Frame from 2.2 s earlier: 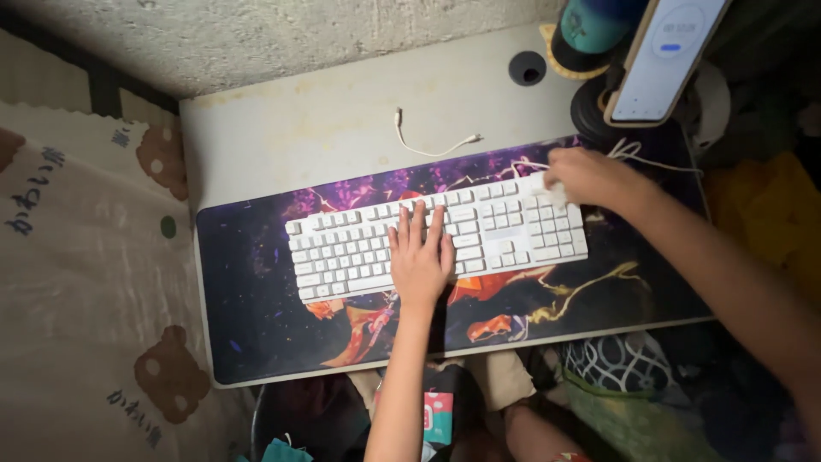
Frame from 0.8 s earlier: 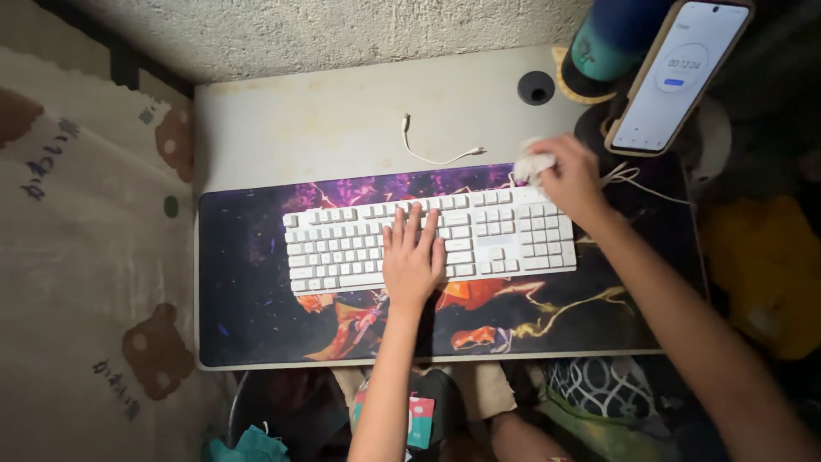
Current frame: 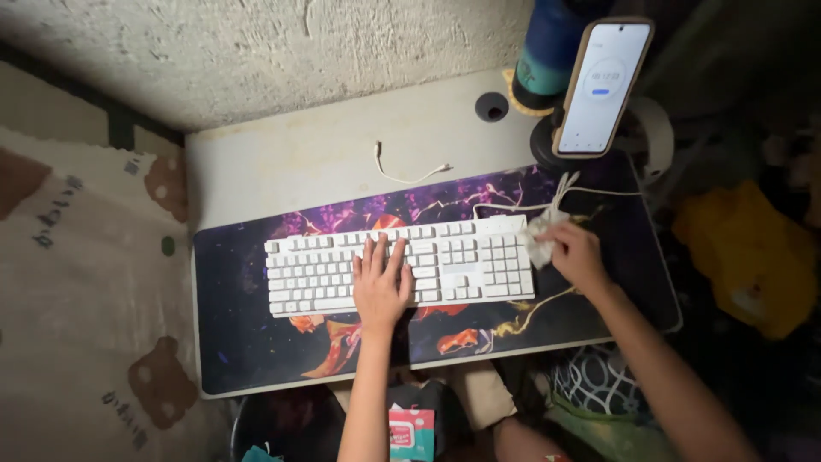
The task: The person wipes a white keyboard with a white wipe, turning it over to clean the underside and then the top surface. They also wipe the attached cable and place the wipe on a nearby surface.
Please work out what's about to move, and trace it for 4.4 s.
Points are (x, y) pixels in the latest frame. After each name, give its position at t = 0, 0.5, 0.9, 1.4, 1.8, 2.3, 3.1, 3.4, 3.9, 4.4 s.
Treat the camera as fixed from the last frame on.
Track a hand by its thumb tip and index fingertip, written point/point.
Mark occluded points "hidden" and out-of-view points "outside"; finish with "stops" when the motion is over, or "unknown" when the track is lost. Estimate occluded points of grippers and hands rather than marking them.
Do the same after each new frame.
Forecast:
crumpled white wipe: (540, 240) (492, 203) (457, 259) (345, 443) outside outside hidden hidden hidden hidden
long white keyboard cable: (562, 193) (562, 193) (562, 193) (562, 193) (562, 193) (562, 193) (562, 193) (562, 193) (562, 193) (565, 137)
left hand: (405, 265)/(401, 238) (440, 253)/(426, 227) (414, 279)/(409, 261) (321, 452)/(312, 436) outside outside (516, 422)/(507, 405) (523, 367)/(515, 354) (543, 235)/(539, 228) (566, 176)/(571, 155)
right hand: (558, 244)/(538, 236) (521, 201)/(505, 189) (475, 257)/(463, 242) (344, 425)/(333, 431) outside outside (575, 366)/(567, 351) (617, 300)/(611, 288) (606, 162)/(615, 147) (612, 160)/(610, 159)

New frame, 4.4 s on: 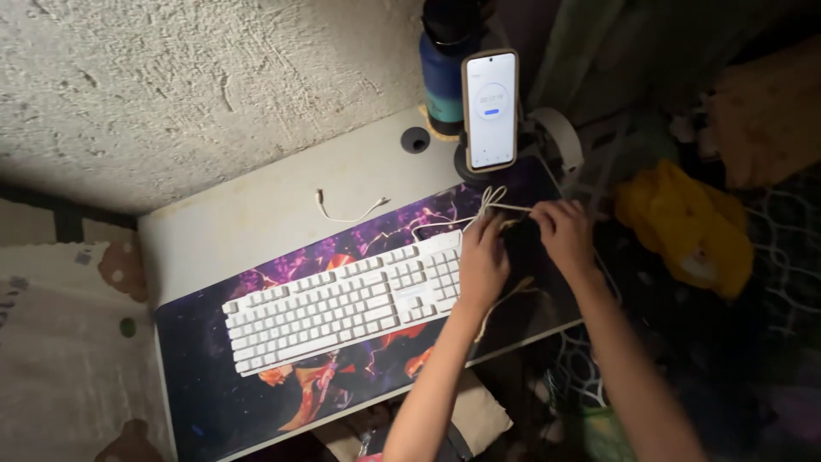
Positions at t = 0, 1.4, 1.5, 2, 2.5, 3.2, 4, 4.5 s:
long white keyboard cable: (489, 205) (348, 241) (347, 244) (352, 254) (327, 267) (249, 341) (256, 386) (300, 355)
left hand: (499, 240)/(499, 219) (308, 220)/(318, 219) (308, 223)/(316, 222) (288, 267)/(294, 257) (359, 333)/(373, 313) outside outside outside
right hand: (543, 210)/(542, 209) (587, 212)/(581, 215) (576, 210)/(569, 216) (553, 200)/(554, 216) (450, 328)/(436, 333) (303, 378)/(295, 335) (251, 419)/(244, 401) outside

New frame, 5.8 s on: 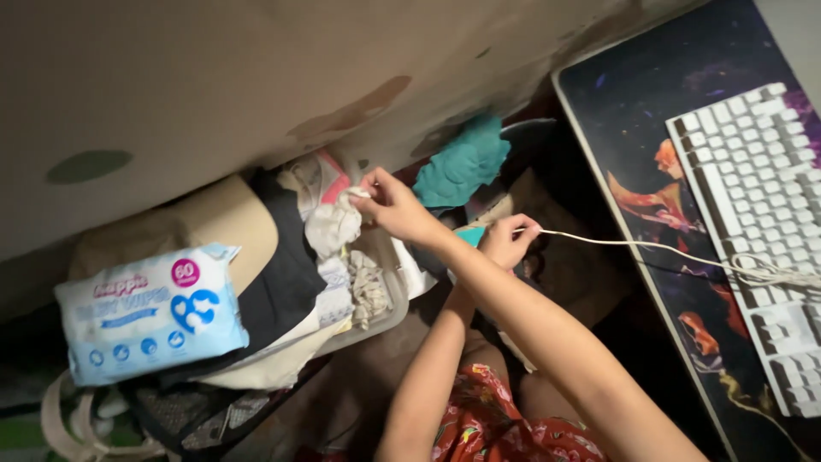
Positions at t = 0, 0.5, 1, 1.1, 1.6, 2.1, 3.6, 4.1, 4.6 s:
crumpled white wipe: (333, 223) (428, 182) (589, 241) (589, 243) (590, 250) (611, 259) (630, 262) (608, 263) (620, 267)
long white keyboard cable: (757, 271) (761, 284) (791, 285) (788, 285) (789, 289) (807, 295) (818, 298) (810, 294) (811, 296)
left hand: (536, 228)/(535, 232) (546, 243)/(546, 244) (572, 237)/(567, 237) (571, 234)/(564, 236) (567, 239)/(563, 245) (584, 241)/(576, 242) (589, 245)/(584, 243) (590, 252)/(585, 250) (597, 252)/(587, 253)
right hand: (352, 201)/(361, 193) (444, 160)/(441, 145) (608, 214)/(601, 213) (611, 212)/(598, 212) (584, 248)/(587, 237) (606, 261)/(603, 250) (627, 259)/(622, 253) (604, 265)/(605, 259) (615, 268)/(613, 259)

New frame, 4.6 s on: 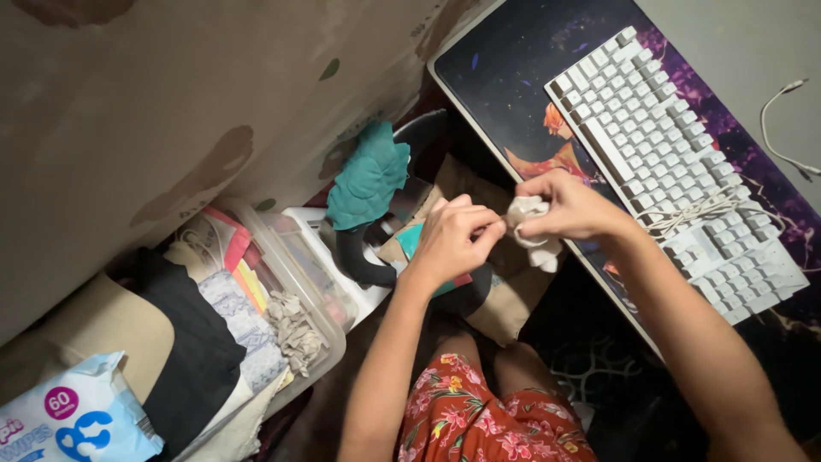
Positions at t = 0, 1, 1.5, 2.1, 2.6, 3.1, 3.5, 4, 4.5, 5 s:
crumpled white wipe: (531, 227) (551, 174) (597, 159) (553, 220) (557, 231) (569, 256) (589, 328) (648, 369) (640, 300) (654, 279)
long white keyboard cable: (693, 213) (705, 214) (710, 211) (701, 216) (699, 215) (693, 210) (690, 210) (676, 217) (691, 205) (691, 206)
left hand: (500, 227)/(493, 230) (496, 231)/(491, 235) (460, 205)/(474, 207) (519, 249)/(521, 243) (537, 255)/(536, 246) (581, 209)/(578, 207) (592, 164)/(595, 169) (661, 79)/(656, 95) (610, 102)/(598, 98) (657, 235)/(651, 199)
right hand: (525, 233)/(522, 224) (562, 156)/(544, 152) (606, 149)/(586, 140) (562, 218)/(542, 207) (567, 229)/(553, 215) (565, 245)/(552, 242) (586, 320)/(579, 313) (656, 368)/(651, 353) (653, 318)/(657, 293) (653, 289)/(658, 273)

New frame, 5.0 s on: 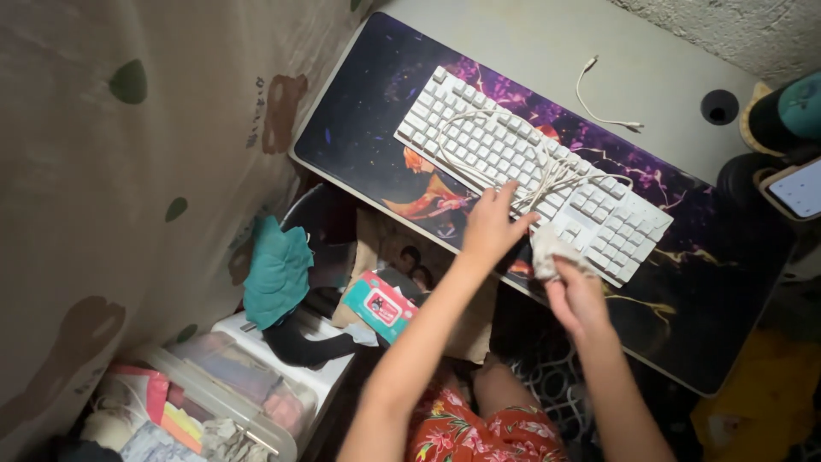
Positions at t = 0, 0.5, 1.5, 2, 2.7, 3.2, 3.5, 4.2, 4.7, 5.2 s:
crumpled white wipe: (552, 250) (550, 213) (604, 177) (553, 181) (630, 168) (580, 171) (573, 177) (574, 195) (542, 222) (605, 189)
long white keyboard cable: (545, 180) (536, 189) (552, 189) (532, 192) (553, 198) (548, 198) (538, 200) (534, 199) (538, 198) (556, 210)
left hand: (531, 213)/(513, 185) (520, 213)/(525, 200) (519, 209)/(524, 198) (514, 206)/(518, 194) (519, 215)/(528, 199) (514, 221)/(521, 206) (514, 219)/(517, 207) (523, 218)/(522, 221) (526, 227)/(533, 228) (514, 221)/(528, 203)
right hand: (554, 259)/(552, 243) (552, 202)/(566, 184) (594, 200)/(596, 178) (564, 196)/(559, 178) (618, 172)/(620, 154) (595, 195)/(573, 175) (587, 198)/(562, 182) (578, 216)/(575, 184) (553, 225)/(547, 213) (607, 200)/(608, 175)

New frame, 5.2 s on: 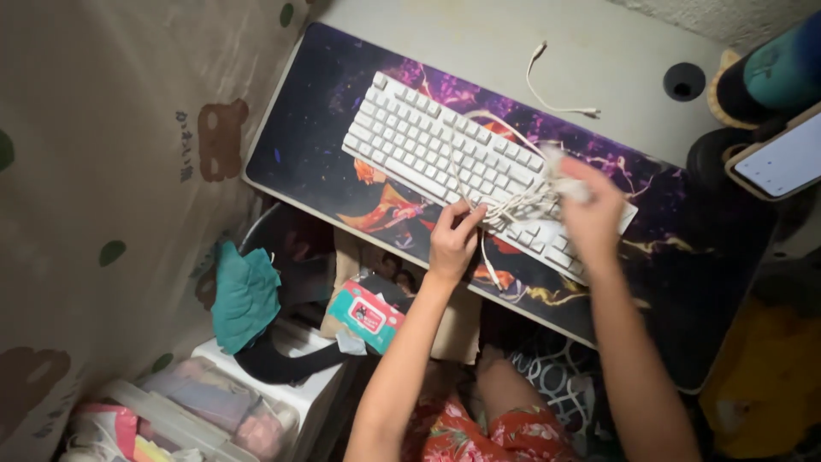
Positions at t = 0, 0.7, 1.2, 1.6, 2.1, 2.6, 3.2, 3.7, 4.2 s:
crumpled white wipe: (562, 180) (518, 208) (496, 207) (185, 413) outside outside hidden hidden hidden
long white keyboard cable: (520, 204) (507, 212) (492, 205) (492, 205) (492, 205) (492, 205) (511, 214) (564, 182) (530, 146)
left hand: (474, 222)/(484, 203) (482, 209)/(485, 199) (440, 262)/(412, 220) (219, 413)/(186, 406) outside (226, 356)/(211, 343) (482, 221)/(475, 199) (538, 197)/(564, 169) (511, 153)/(526, 122)
right hand: (567, 190)/(565, 164) (528, 216)/(502, 208) (517, 222)/(513, 201) (240, 375)/(230, 364) outside (275, 315)/(262, 292) (491, 279)/(495, 266) (640, 249)/(639, 231) (549, 138)/(548, 125)

